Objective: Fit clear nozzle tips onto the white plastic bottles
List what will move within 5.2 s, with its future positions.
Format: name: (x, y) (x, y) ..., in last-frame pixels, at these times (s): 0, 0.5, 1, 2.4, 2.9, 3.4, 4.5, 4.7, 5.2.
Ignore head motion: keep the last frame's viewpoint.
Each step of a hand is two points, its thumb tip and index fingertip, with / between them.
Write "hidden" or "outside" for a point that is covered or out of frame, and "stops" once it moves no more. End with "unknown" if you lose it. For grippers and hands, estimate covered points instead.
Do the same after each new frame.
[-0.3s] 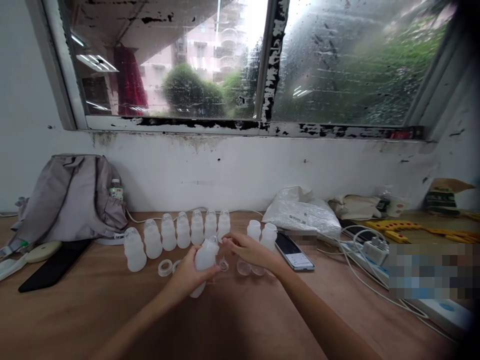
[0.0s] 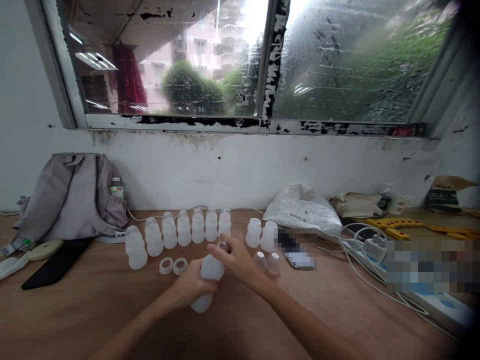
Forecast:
white plastic baby bottle: (208, 281) (199, 282) (208, 291) (205, 246) (240, 230) stops
white screw collar ring: (210, 246) (209, 247) (220, 258) (220, 284) (220, 284) (210, 273) (195, 262) (193, 264) (189, 264)
clear silicone nozzle tip: (214, 237) (213, 237) (224, 248) (220, 278) (220, 278) (212, 268) (231, 242) (230, 252) (224, 260)
left hand: (217, 287)/(220, 277) (203, 283)/(218, 278) (214, 289)/(226, 285) (211, 256)/(201, 235) (227, 296)/(222, 270) (216, 278)/(216, 266) (199, 266)/(200, 258) (198, 268)/(197, 259) (197, 267)/(191, 259)
right hand: (209, 246)/(223, 253) (221, 245)/(217, 236) (225, 237)/(226, 244) (219, 238)/(217, 230) (244, 221)/(244, 222) (239, 222)/(239, 219) (232, 244)/(229, 240) (233, 252)/(229, 253) (227, 260)/(222, 258)

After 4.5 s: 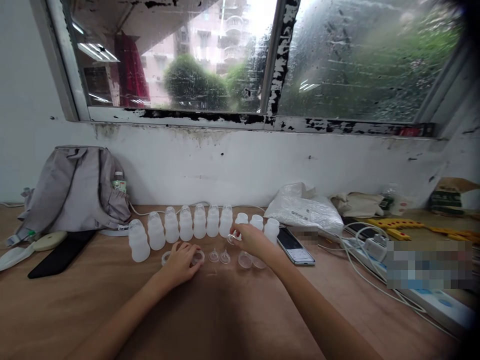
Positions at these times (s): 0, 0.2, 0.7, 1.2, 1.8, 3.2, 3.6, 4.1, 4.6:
white plastic baby bottle: (226, 222) (226, 222) (226, 222) (226, 222) (226, 222) (226, 225) (218, 265) (227, 329) outside
clear dome bottle cap: (227, 208) (227, 208) (227, 208) (227, 208) (227, 208) hidden (236, 249) (243, 308) (248, 328)
clear silicone nozzle tip: (233, 238) (232, 248) (225, 255) (227, 255) stops
left hand: (201, 261)/(202, 253) (200, 263)/(198, 254) (199, 261)/(192, 254) (197, 267)/(194, 252) (202, 263)/(201, 247) (200, 252)/(201, 240) (229, 277)/(223, 254) (238, 347)/(230, 324) outside/(231, 342)
right hand: (234, 240)/(231, 236) (235, 248)/(231, 248) (228, 255)/(223, 253) (230, 259)/(225, 255) (234, 256)/(227, 254) (228, 214)/(229, 207) (230, 244)/(230, 245) (244, 281)/(262, 304) (248, 300)/(266, 327)

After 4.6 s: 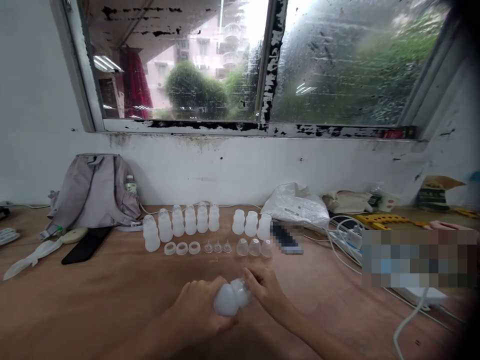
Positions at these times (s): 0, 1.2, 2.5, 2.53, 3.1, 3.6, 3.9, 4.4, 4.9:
white plastic baby bottle: (227, 299) (218, 265) (210, 290) (211, 291) (203, 257) (207, 249) (227, 219) stops
clear dome bottle cap: (242, 291) (273, 263) stops
white screw collar ring: hidden (224, 256) (223, 264) (223, 264) (225, 271) (220, 272) (220, 272) (220, 272) (214, 269)
clear silicone nozzle tip: hidden hidden (227, 257) (227, 257) (226, 266) (220, 267) (220, 267) (220, 267) (215, 267)
left hand: (238, 320)/(229, 300) (226, 275)/(219, 263) (221, 274)/(222, 282) (222, 275)/(222, 283) (208, 255)/(209, 248) (210, 259)/(200, 242) (210, 262)/(201, 243) (212, 269)/(206, 249) (211, 276)/(214, 260)
right hand: (243, 270)/(256, 290) (232, 257)/(234, 260) (232, 248)/(233, 257) (231, 249)/(232, 257) (228, 261)/(228, 265) (218, 238)/(218, 237) (230, 213)/(229, 213) (229, 212)/(229, 210) (216, 269)/(216, 267)

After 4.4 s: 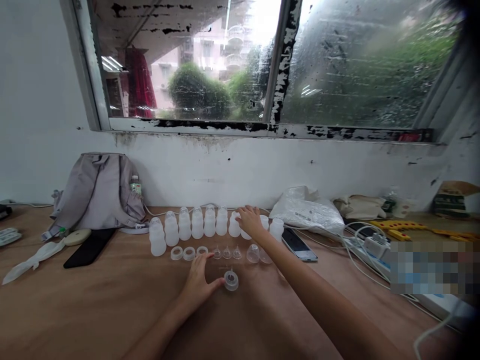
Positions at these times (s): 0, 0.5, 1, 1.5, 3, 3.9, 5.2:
white plastic baby bottle: (222, 222) (222, 222) (222, 222) (222, 222) (225, 223) (226, 285) (246, 297)
clear dome bottle cap: (223, 210) (223, 210) (223, 210) (223, 210) hidden (252, 278) (267, 288)
white screw collar ring: (231, 282) (225, 279) (219, 286) (173, 269) hidden (177, 268) (177, 268)
clear silicone nozzle tip: (231, 276) (226, 276) (221, 284) (221, 262) stops
left hand: (223, 278)/(215, 255) (221, 285)/(224, 268) (229, 300)/(229, 281) (176, 272)/(173, 262) (229, 219)/(229, 203) (250, 286)/(256, 262) (262, 304)/(257, 291)
right hand: (238, 215)/(237, 213) (227, 278)/(226, 276) (229, 288)/(220, 288) (222, 268)/(221, 261) (253, 277)/(246, 269) (259, 273)/(249, 265) (265, 269)/(266, 288)

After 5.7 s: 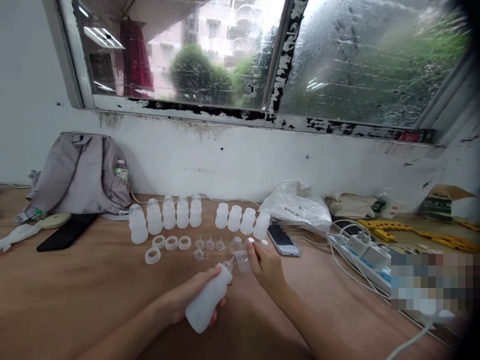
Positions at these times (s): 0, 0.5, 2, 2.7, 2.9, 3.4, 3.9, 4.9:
white plastic baby bottle: (207, 302) (205, 296) (206, 303) (212, 283) (211, 269) (212, 272) (209, 210) (209, 214)
clear dome bottle cap: (242, 260) (251, 259) stops
white screw collar ring: (223, 273) (218, 267) (223, 274) (234, 257) (233, 258) (231, 263) (225, 281) (221, 274)
clear silicone nozzle tip: (229, 264) (222, 259) (229, 265) (238, 253) (237, 255) (233, 260) (226, 276) (224, 270)
left hand: (219, 264)/(229, 285) (212, 257)/(225, 276) (223, 290)/(225, 291) (220, 286)/(218, 262) (218, 285)/(214, 254) (220, 266)/(217, 244) (217, 203)/(214, 197) (217, 220)/(221, 216)
right hand: (248, 245)/(248, 257) (248, 250)/(252, 249) (234, 257)/(234, 265) (245, 248)/(241, 248) (243, 248)/(240, 248) (239, 253)/(233, 253) (229, 268)/(223, 273) (226, 272)/(224, 272)

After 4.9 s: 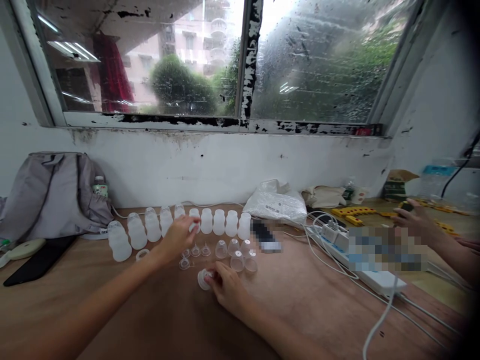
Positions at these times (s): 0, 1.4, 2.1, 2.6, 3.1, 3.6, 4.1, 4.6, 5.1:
white plastic baby bottle: (180, 213) (180, 213) (180, 213) (180, 213) (178, 223) (181, 260) (190, 290) (187, 293) (172, 317)
white screw collar ring: (204, 280) (154, 279) (147, 270) stops
clear silicone nozzle tip: (207, 276) (205, 274) (193, 261) stops
left hand: (197, 227)/(201, 222) (163, 287)/(160, 280) (153, 276)/(150, 266) (156, 264)/(158, 257) (182, 213)/(180, 204) (190, 261)/(197, 236) (199, 300)/(200, 274) (200, 301)/(196, 294) (199, 294)/(199, 301)
right hand: (209, 277)/(207, 277) (212, 278)/(208, 270) (199, 263)/(196, 257) (208, 268)/(206, 271) (216, 270)/(212, 272) (213, 275)/(208, 273) (204, 288)/(201, 278) (208, 286)/(202, 274) (207, 285)/(200, 275)

